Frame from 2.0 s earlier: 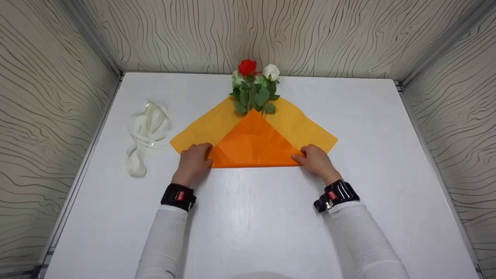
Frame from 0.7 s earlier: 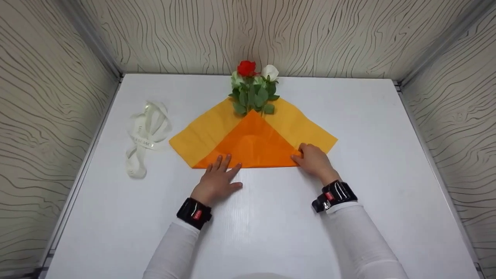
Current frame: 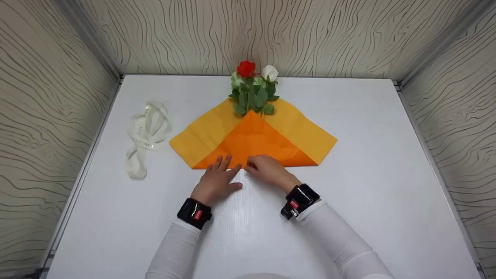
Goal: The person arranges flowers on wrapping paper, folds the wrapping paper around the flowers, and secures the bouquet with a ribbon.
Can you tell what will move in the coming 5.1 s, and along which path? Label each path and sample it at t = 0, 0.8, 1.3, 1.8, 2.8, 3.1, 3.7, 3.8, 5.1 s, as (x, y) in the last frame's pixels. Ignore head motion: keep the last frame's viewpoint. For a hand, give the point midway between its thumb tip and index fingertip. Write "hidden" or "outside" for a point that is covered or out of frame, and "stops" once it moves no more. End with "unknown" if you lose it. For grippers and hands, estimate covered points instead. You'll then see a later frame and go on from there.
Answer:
left hand: (248, 181) (246, 180) (226, 163) (249, 171) (222, 176) (239, 171) unknown
right hand: (254, 175) (291, 166) (302, 166) (301, 165) (300, 171) (274, 170) (274, 182) (278, 182) (308, 180)

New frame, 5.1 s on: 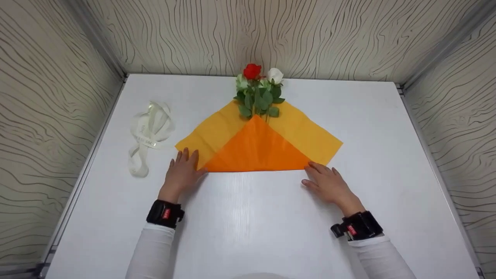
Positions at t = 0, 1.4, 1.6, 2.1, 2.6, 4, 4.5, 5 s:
orange and yellow wrapping paper: (258, 142) (262, 140) (261, 140) (268, 140) (276, 135) (277, 140) (274, 154) (274, 158)
bunch of red and white roses: (259, 92) (261, 92) (261, 92) (261, 92) (261, 92) (262, 93) (255, 106) (255, 109)
left hand: (208, 167) (207, 147) (204, 145) (251, 167) (262, 172) (260, 184) (256, 204) (256, 186)
right hand: (309, 181) (261, 178) (261, 178) (262, 178) (275, 174) (275, 180) (274, 199) (270, 181)

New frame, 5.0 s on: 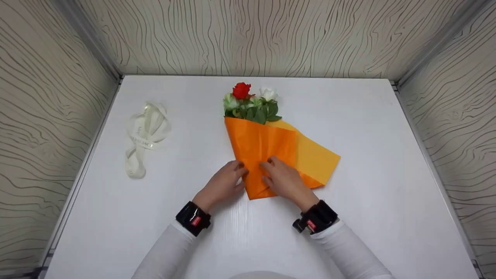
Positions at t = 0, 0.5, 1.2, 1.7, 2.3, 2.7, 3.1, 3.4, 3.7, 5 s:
left hand: (254, 185) (252, 171) (244, 153) (241, 148) (240, 147) (240, 146) (242, 150) (246, 166) (249, 171) (243, 161)

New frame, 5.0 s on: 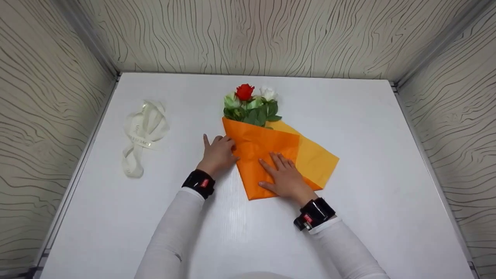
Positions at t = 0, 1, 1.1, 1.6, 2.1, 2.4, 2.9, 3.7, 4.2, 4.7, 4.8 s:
left hand: (243, 161) (250, 179) (250, 179) (243, 156) (238, 141) (239, 145) (245, 163) (251, 177) (253, 179) (254, 185) unknown

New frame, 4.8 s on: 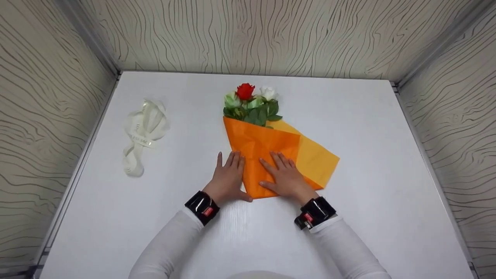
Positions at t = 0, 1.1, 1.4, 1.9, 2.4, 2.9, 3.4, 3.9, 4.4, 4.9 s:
orange and yellow wrapping paper: (271, 157) (272, 156) (273, 149) (274, 143) (274, 143) (273, 141) (273, 141) (274, 141) (269, 141) (256, 135)
bunch of red and white roses: (253, 109) (253, 108) (252, 103) (252, 97) stops
right hand: (266, 177) (278, 186) (279, 178) (286, 175) (305, 190) (299, 180) (300, 176) (298, 178) (287, 175) (269, 179)

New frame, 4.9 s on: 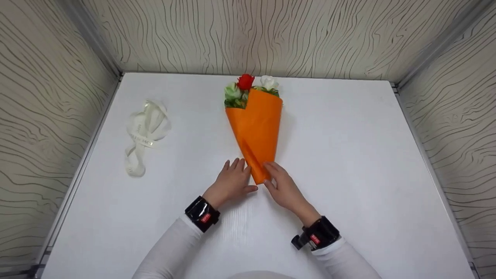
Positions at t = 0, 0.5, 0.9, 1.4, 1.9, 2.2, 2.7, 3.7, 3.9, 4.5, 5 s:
orange and yellow wrapping paper: (257, 135) (249, 139) (247, 139) (243, 139) (243, 140) (249, 148) stops
bunch of red and white roses: (252, 97) (251, 97) (250, 97) (248, 97) (249, 98) (260, 104) (263, 107) stops
left hand: (261, 183) (256, 184) (259, 173) (257, 176) (257, 181) (257, 190) (261, 185) stops
right hand: (269, 179) (264, 184) (270, 176) (265, 181) (263, 184) (263, 194) (266, 194) (267, 200) (268, 198) (278, 172) (282, 162)

